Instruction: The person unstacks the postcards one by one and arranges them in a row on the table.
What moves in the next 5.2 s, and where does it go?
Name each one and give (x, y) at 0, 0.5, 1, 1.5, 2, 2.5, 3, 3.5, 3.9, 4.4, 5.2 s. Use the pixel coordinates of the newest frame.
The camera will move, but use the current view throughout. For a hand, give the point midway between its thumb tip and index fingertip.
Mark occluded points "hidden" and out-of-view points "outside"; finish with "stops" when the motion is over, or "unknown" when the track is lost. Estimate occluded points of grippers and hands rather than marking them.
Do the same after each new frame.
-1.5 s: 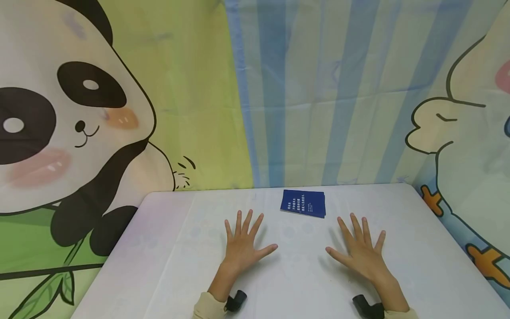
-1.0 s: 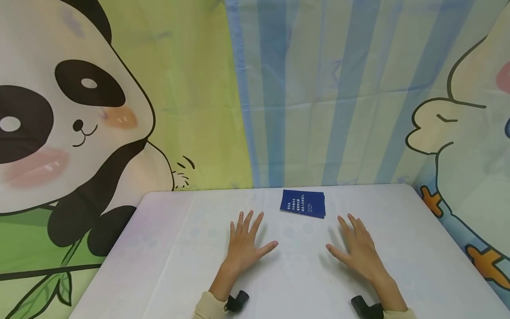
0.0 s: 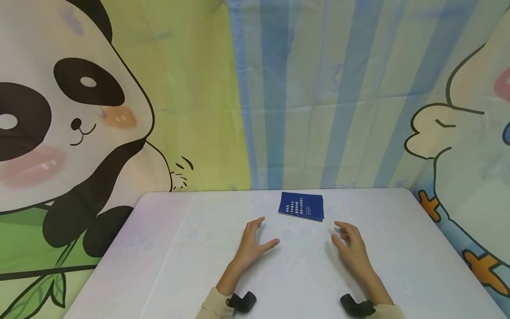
left hand: (269, 230) (269, 228) (273, 222) (275, 217) (279, 212) stops
right hand: (333, 230) (334, 230) (331, 227) (327, 224) (325, 221) (324, 218) stops

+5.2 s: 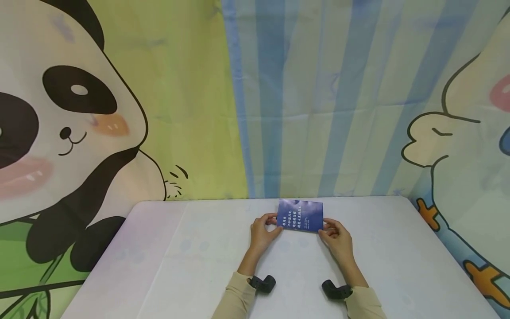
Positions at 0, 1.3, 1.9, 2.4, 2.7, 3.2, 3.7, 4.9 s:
blue postcard with lines of small white text: (300, 215) (297, 223) (288, 228) (275, 232) (266, 234) (253, 237) (239, 241) (218, 243)
left hand: (278, 222) (273, 229) (265, 235) (252, 239) (242, 241) (229, 246) (215, 250) (192, 253)
right hand: (320, 227) (319, 236) (311, 241) (298, 242) (289, 244) (276, 246) (262, 248) (239, 251)

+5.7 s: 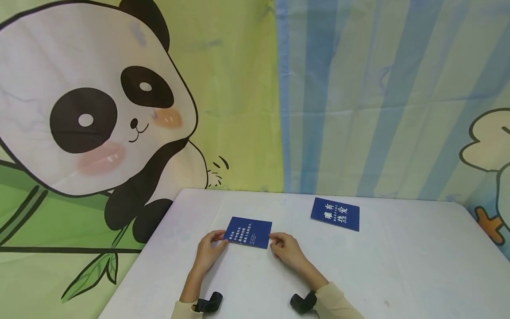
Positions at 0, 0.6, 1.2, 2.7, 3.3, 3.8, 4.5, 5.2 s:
left hand: (223, 238) (222, 240) (223, 247) (280, 260) (295, 246) (302, 236) (309, 227) (310, 221)
right hand: (268, 242) (270, 244) (278, 244) (308, 250) (324, 246) (335, 243) (352, 233) (356, 231)

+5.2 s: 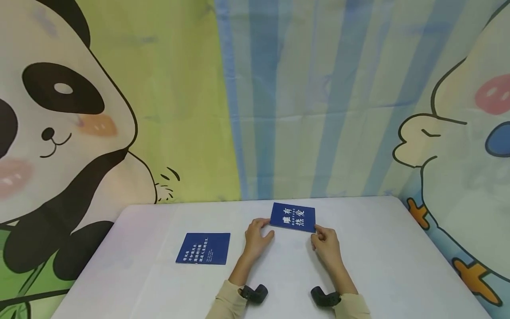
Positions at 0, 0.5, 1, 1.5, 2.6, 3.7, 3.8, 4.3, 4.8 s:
blue postcard with four large white characters: (293, 217) (293, 217) (293, 217) (294, 218) (290, 222) (283, 235) (282, 236) (277, 243) (268, 248)
left hand: (270, 227) (271, 229) (271, 225) (269, 226) (267, 230) (260, 245) (259, 247) (252, 253) (242, 260)
right hand: (314, 232) (314, 232) (314, 230) (314, 230) (312, 234) (307, 247) (306, 248) (301, 253) (291, 258)

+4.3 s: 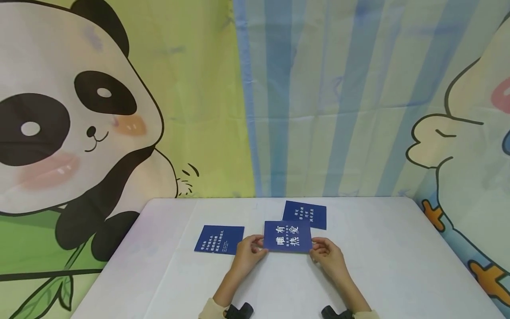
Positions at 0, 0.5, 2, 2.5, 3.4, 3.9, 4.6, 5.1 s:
blue postcard with four large white characters: (288, 237) (279, 241) (267, 243) stops
left hand: (264, 245) (254, 251) (243, 253) (242, 253) (246, 252) (257, 247) (274, 239) (283, 233)
right hand: (311, 248) (301, 252) (289, 254) (288, 256) (291, 253) (300, 248) (317, 240) (326, 236)

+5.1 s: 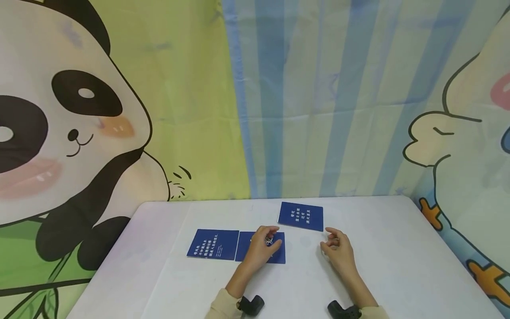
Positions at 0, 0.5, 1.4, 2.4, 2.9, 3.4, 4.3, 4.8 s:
blue postcard with centered white text: (301, 216) (301, 216) (301, 216) (303, 218) (303, 219) (304, 219) (306, 227) (308, 236)
left hand: (278, 236) (280, 229) (280, 228) (281, 223) (279, 225) (280, 225) (282, 236) (284, 245)
right hand: (323, 238) (324, 234) (323, 235) (327, 230) (326, 233) (327, 233) (330, 242) (333, 249)

